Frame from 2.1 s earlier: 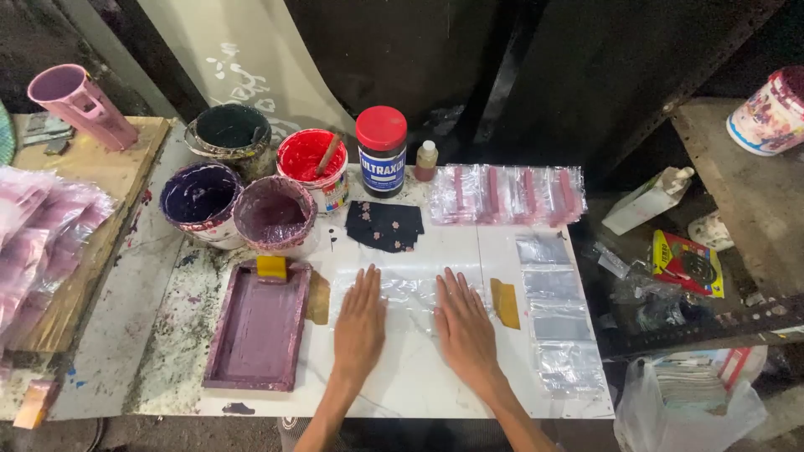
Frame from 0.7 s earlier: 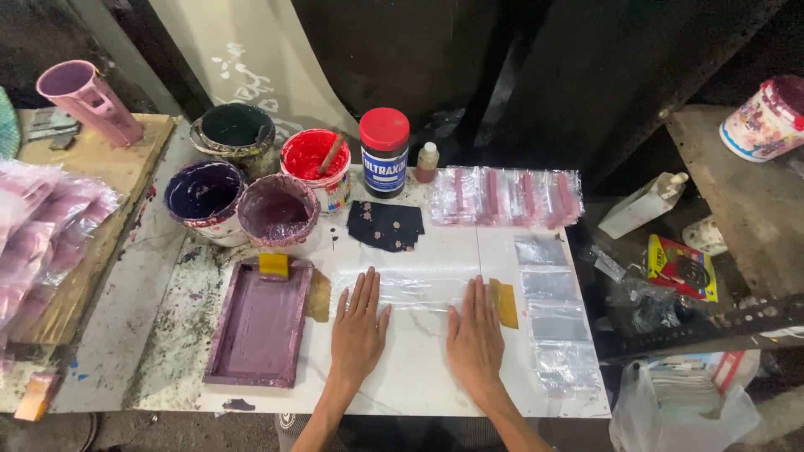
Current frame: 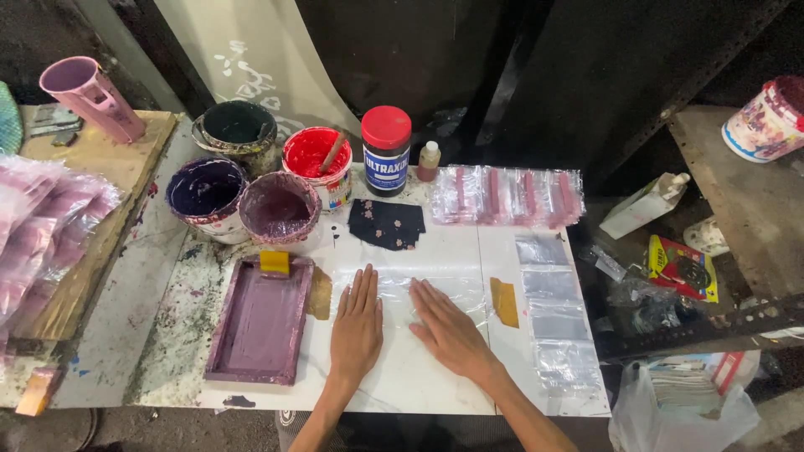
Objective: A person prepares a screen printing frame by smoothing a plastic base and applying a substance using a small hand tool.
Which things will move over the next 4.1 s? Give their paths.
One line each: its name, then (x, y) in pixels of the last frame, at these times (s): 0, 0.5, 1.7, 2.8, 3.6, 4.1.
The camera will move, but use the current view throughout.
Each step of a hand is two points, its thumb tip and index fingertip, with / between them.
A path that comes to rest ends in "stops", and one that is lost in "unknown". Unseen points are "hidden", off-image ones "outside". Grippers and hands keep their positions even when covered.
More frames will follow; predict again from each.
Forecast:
left hand: (380, 304)/(375, 272) (343, 318)/(362, 280) (327, 315)/(338, 283) (325, 315)/(332, 285) (315, 317)/(328, 291) (314, 318)/(325, 293)
right hand: (411, 325)/(411, 285) (390, 341)/(382, 299) (348, 361)/(334, 314) (352, 295)/(338, 264) (344, 362)/(324, 324) (357, 350)/(339, 307)

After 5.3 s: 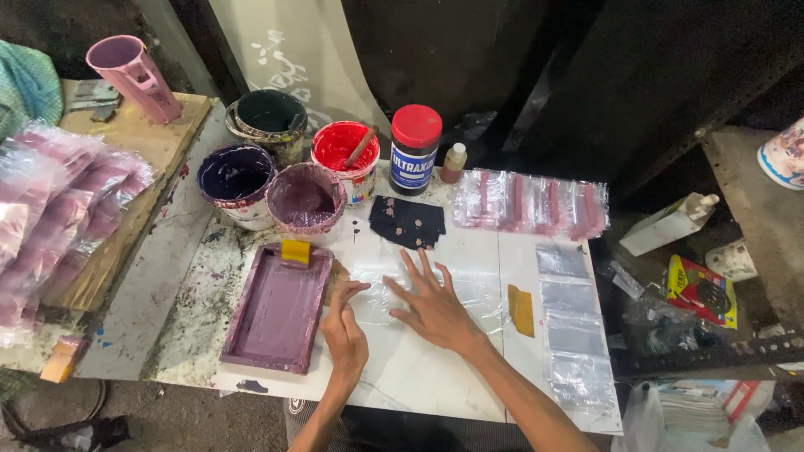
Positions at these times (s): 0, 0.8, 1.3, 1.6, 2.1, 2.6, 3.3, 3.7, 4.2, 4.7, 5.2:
left hand: (347, 310)/(358, 285) (352, 310)/(365, 287) (368, 302)/(380, 291) (371, 302)/(378, 289) (371, 302)/(369, 275) (422, 320)/(428, 289) stops
right hand: (389, 311)/(381, 276) (412, 297)/(406, 265) (398, 359)/(385, 320) (439, 328)/(439, 288) (480, 321)/(482, 289) (496, 306)/(504, 278) (466, 328)/(462, 297) (470, 331)/(468, 299) (478, 312)/(479, 280) (488, 302)/(500, 272) (463, 300)/(461, 268)

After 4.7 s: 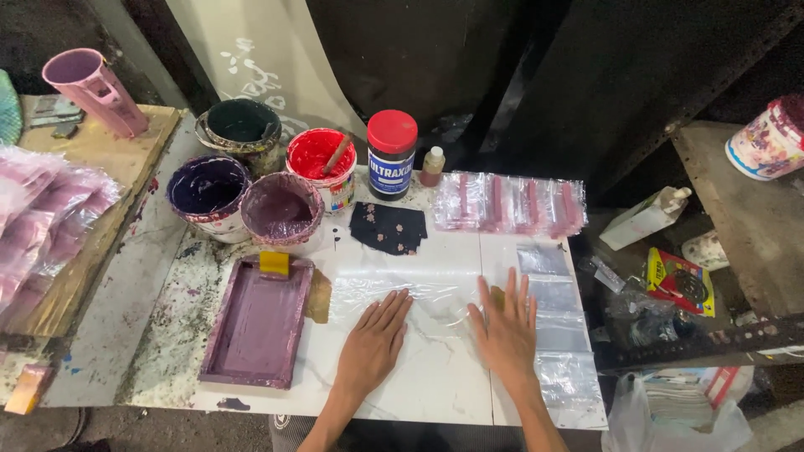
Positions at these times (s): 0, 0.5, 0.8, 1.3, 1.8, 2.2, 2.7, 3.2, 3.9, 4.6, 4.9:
left hand: (405, 328)/(410, 296) (404, 329)/(410, 297) (405, 329)/(409, 296) (405, 329)/(408, 296) (403, 328)/(404, 294) (402, 330)/(404, 294) (402, 329)/(403, 294) (403, 330)/(404, 294) (401, 329)/(400, 293) (354, 309)/(356, 293) (230, 295)/(212, 282)
right hand: (472, 306)/(482, 275) (446, 305)/(443, 272) (444, 300)/(440, 267) (430, 306)/(424, 270) (426, 371)/(413, 330) (428, 374)/(414, 333) (462, 344)/(461, 306) (459, 330)/(467, 296) (445, 342)/(450, 301) (422, 323)/(419, 297) (326, 330)/(314, 315)

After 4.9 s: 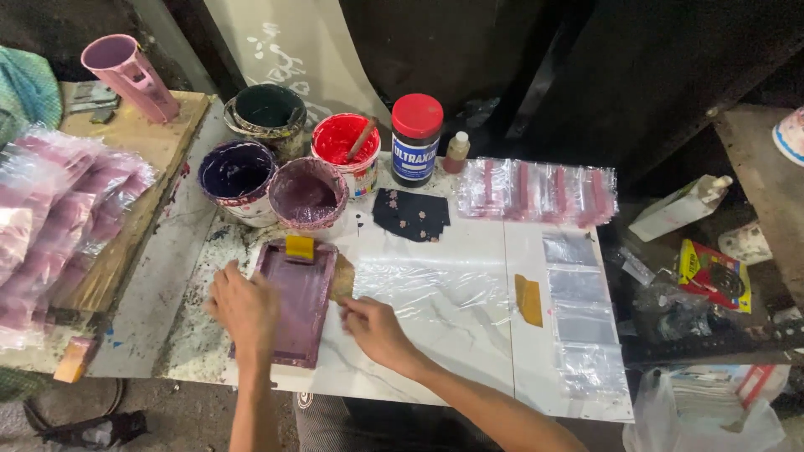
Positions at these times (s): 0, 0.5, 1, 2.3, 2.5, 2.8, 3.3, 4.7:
purple ink-stained screen printing frame: (288, 303) (295, 322) (369, 308) (367, 295) stops
left hand: (257, 279)/(240, 266) (261, 298)/(262, 313) (334, 291)/(339, 292) (320, 282)/(333, 275) stops
right hand: (348, 317)/(337, 301) (338, 328)/(329, 313) (403, 313)/(402, 303) (406, 301)/(406, 287) (409, 300)/(406, 287) (420, 300)/(415, 287) (409, 309)/(406, 291) (415, 294)/(405, 281)

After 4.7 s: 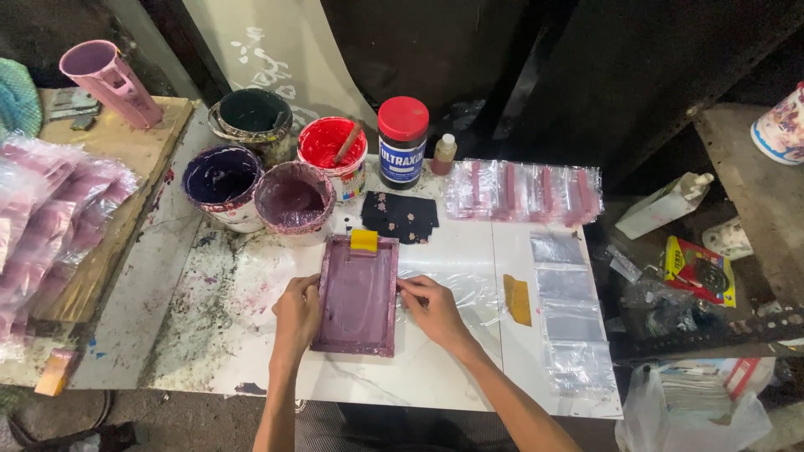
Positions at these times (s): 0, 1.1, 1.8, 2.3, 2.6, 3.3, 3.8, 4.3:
small yellow squeegee: (363, 241) (354, 261) (356, 259) (350, 309) (347, 324) (352, 269) (349, 322) (359, 261)
left hand: (310, 288)/(319, 275) (351, 364)/(324, 277) (344, 366)/(324, 281) (344, 365)/(324, 280) (346, 372)/(324, 284) (350, 369)/(325, 283) stops
right hand: (403, 293)/(394, 280) (368, 271)/(356, 256) (361, 262)/(360, 263) (358, 320)/(356, 320) (359, 333)/(353, 330) (359, 272)/(360, 277) (369, 332)/(354, 328) (365, 265)/(362, 263)

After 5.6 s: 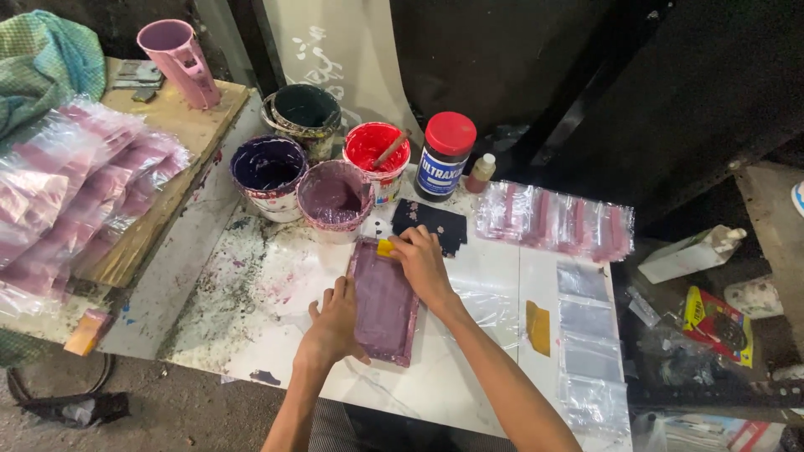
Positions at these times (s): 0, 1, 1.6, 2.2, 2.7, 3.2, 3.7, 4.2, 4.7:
left hand: (366, 368)/(351, 281) (351, 287)/(348, 272) stops
right hand: (390, 250)/(388, 241) (428, 311)/(423, 300) stops

